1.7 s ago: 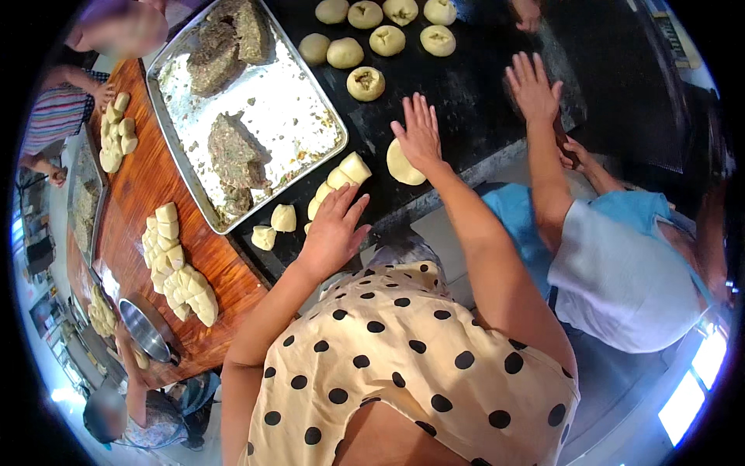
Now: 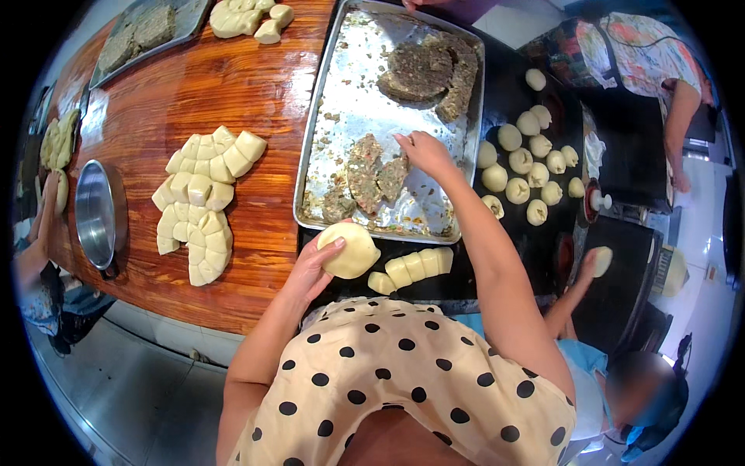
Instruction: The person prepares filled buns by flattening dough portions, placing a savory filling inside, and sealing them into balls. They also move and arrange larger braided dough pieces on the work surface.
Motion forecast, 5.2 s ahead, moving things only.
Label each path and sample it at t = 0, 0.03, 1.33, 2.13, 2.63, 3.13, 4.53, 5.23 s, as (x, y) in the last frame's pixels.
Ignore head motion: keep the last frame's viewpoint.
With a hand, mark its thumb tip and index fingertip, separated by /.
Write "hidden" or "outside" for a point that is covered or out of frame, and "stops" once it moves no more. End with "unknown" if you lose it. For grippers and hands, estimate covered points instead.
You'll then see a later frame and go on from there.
pale dough portion for a bun: (348, 249) (349, 249) (380, 234) (424, 220) (430, 230) (433, 230) (409, 225) (435, 224)
chunk of brown savory filling: (393, 177) (393, 177) (433, 184) (415, 215) (432, 236) (434, 230) (410, 221) (438, 225)
left hand: (342, 239)/(351, 228) (346, 238)/(354, 226) (377, 214)/(382, 210) (408, 197)/(421, 192) (438, 226)/(436, 203) (426, 200)/(442, 195) (409, 196)/(419, 201) (428, 200)/(441, 199)
right hand: (397, 138)/(411, 150) (403, 141)/(417, 154) (425, 198)/(438, 171) (470, 209)/(446, 186) (464, 220)/(453, 194) (466, 214)/(455, 189) (426, 206)/(423, 183) (467, 205)/(452, 195)

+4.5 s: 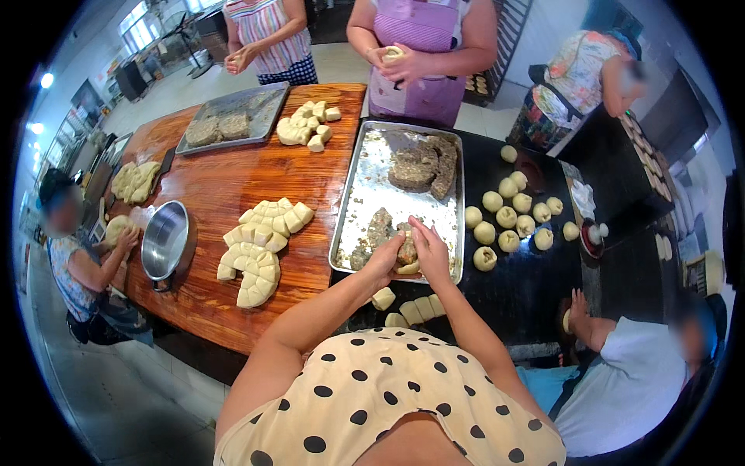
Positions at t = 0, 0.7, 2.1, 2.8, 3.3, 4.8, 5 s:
pale dough portion for a bun: (406, 253) (422, 245) (412, 242) (412, 239) (420, 233) (428, 244) (430, 252)
chunk of brown savory filling: (406, 249) (423, 242) hidden (413, 237) (421, 230) (432, 249) (433, 256)
left hand: (403, 231)/(414, 241) (410, 221)/(426, 231) (410, 213)/(415, 225) (405, 211)/(414, 221) (409, 210)/(420, 211) (436, 242)/(435, 225) (436, 239)/(437, 223)
right hand: (413, 231)/(410, 219) (439, 224)/(429, 222) (426, 222)/(415, 216) (429, 218)/(416, 208) (439, 217)/(434, 205) (409, 263)/(447, 208) (408, 259)/(435, 224)

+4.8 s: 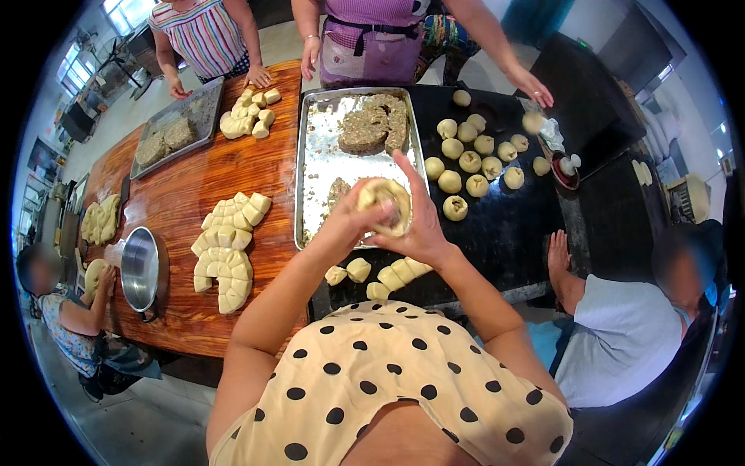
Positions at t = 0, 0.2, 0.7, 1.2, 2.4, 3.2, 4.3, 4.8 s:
pale dough portion for a bun: (384, 206) (387, 214) (381, 216) (390, 215) (404, 215) (406, 225) (416, 234) (424, 231)
chunk of brown savory filling: (389, 211) (391, 218) (385, 220) hidden (407, 215) (414, 225) hidden hidden
left hand: (391, 203)/(389, 184) (390, 199)/(391, 181) (390, 209)/(391, 188) (399, 207)/(400, 186) (407, 207)/(414, 192) (382, 189)/(408, 180) (407, 189)/(436, 191) (412, 195)/(432, 193)
right hand: (368, 230)/(395, 164) (366, 226)/(383, 184) (366, 246)/(383, 179) (370, 227)/(390, 186) (386, 234)/(416, 177) (387, 238)/(406, 188) (408, 220)/(415, 219) (422, 217)/(419, 205)

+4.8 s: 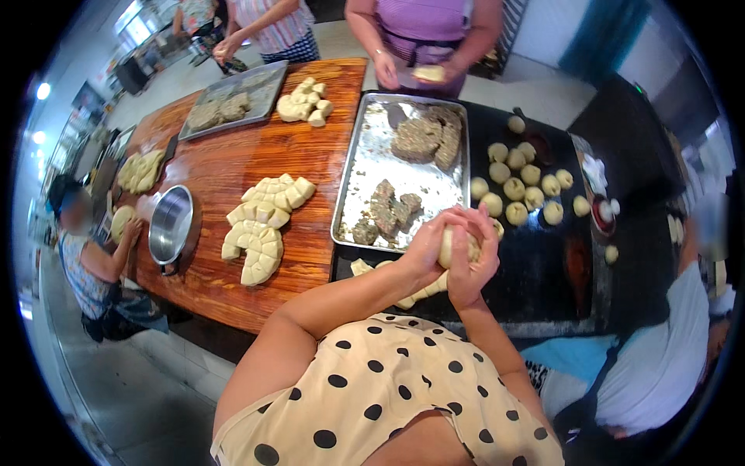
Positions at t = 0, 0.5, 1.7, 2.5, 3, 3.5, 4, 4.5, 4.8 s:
pale dough portion for a bun: (458, 246) (446, 258) (444, 258) (459, 273) (549, 244) stops
pale dough portion for a bun: hidden hidden hidden hidden (453, 276) (453, 277) (493, 303) stops
left hand: (454, 207)/(473, 210) (460, 218)/(481, 233) (448, 227)/(459, 231) (461, 242)/(474, 254) (419, 300)/(421, 279) (431, 294)/(441, 267) (433, 292)/(439, 270) (437, 297)/(443, 283) (446, 299)/(451, 286)
right hand: (459, 230)/(458, 217) (441, 245)/(444, 225) (458, 245)/(459, 230) (478, 254)/(476, 248) (556, 247)/(568, 247) (449, 293)/(452, 263) (488, 296)/(504, 305) (495, 282)/(516, 282) (495, 281)/(516, 273)

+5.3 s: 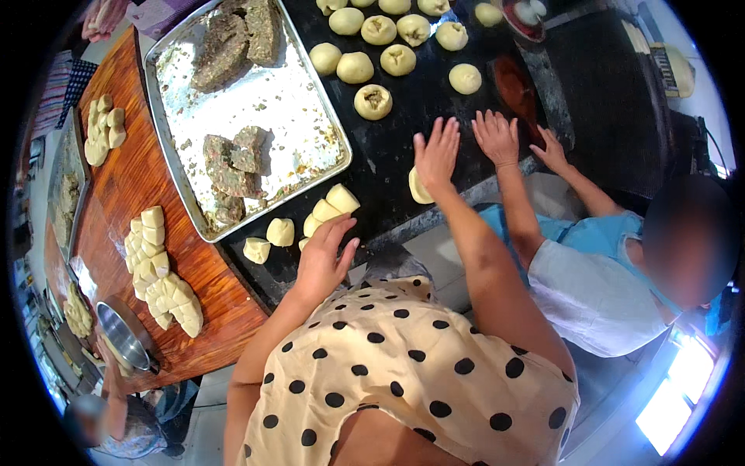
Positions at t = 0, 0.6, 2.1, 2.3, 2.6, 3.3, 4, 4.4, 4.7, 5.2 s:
pale dough portion for a bun: (424, 184) (429, 180) (271, 256) (260, 259) (253, 214) (257, 228) (290, 219) (254, 221) (267, 219) (265, 202)
chunk of brown savory filling: (247, 149) (247, 149) (252, 149) (257, 143) (254, 186) (261, 233) (296, 222) (262, 224) (266, 217) (266, 203)
left hand: (357, 243)/(353, 224) (339, 262)/(338, 246) (265, 247)/(278, 237) (253, 248)/(263, 235) (229, 202)/(251, 184) (241, 211)/(252, 188) (276, 191)/(285, 170) (242, 196)/(251, 182) (217, 195)/(252, 174) (224, 173)/(267, 164)
right hand: (416, 136)/(439, 117) (389, 160)/(406, 132) (275, 141)/(246, 127) (277, 139)/(256, 125) (264, 207)/(256, 158) (264, 199)/(252, 181) (299, 189)/(290, 164) (259, 196)/(248, 173) (245, 173)/(244, 169) (260, 153)/(259, 145)

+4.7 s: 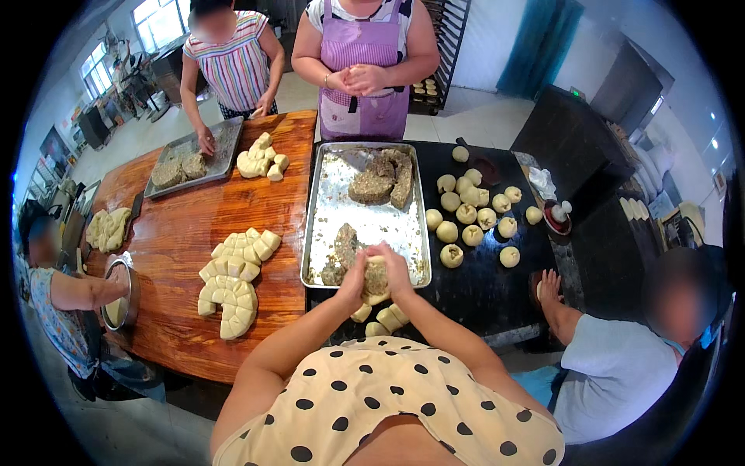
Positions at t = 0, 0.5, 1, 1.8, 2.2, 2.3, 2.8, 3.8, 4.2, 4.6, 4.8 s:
pale dough portion for a bun: (375, 280) (385, 265) (378, 267) (384, 269) (372, 274) (384, 278) (412, 291) (413, 278) (416, 278) (414, 283) (420, 279)
chunk of brown savory filling: (375, 278) (386, 265) (376, 266) hidden hidden hidden hidden (414, 277) (417, 280) (415, 285) (422, 278)
left hand: (355, 248)/(373, 255) (375, 236)/(393, 250) (367, 239)/(383, 248) (384, 253)/(392, 254) (367, 246)/(386, 257) (378, 246)/(394, 259) (405, 268)/(417, 261) (410, 240)/(420, 253) (414, 255)/(424, 257) (419, 277)/(423, 267) (426, 279)/(428, 263)
right hand: (381, 246)/(372, 249) (394, 241)/(393, 238) (403, 243)/(393, 232) (391, 253)/(390, 250) (382, 265)/(381, 265) (392, 268)/(392, 269) (424, 279)/(427, 268) (390, 296)/(433, 244) (396, 293)/(428, 241) (398, 301)/(423, 251) (402, 298)/(438, 250)

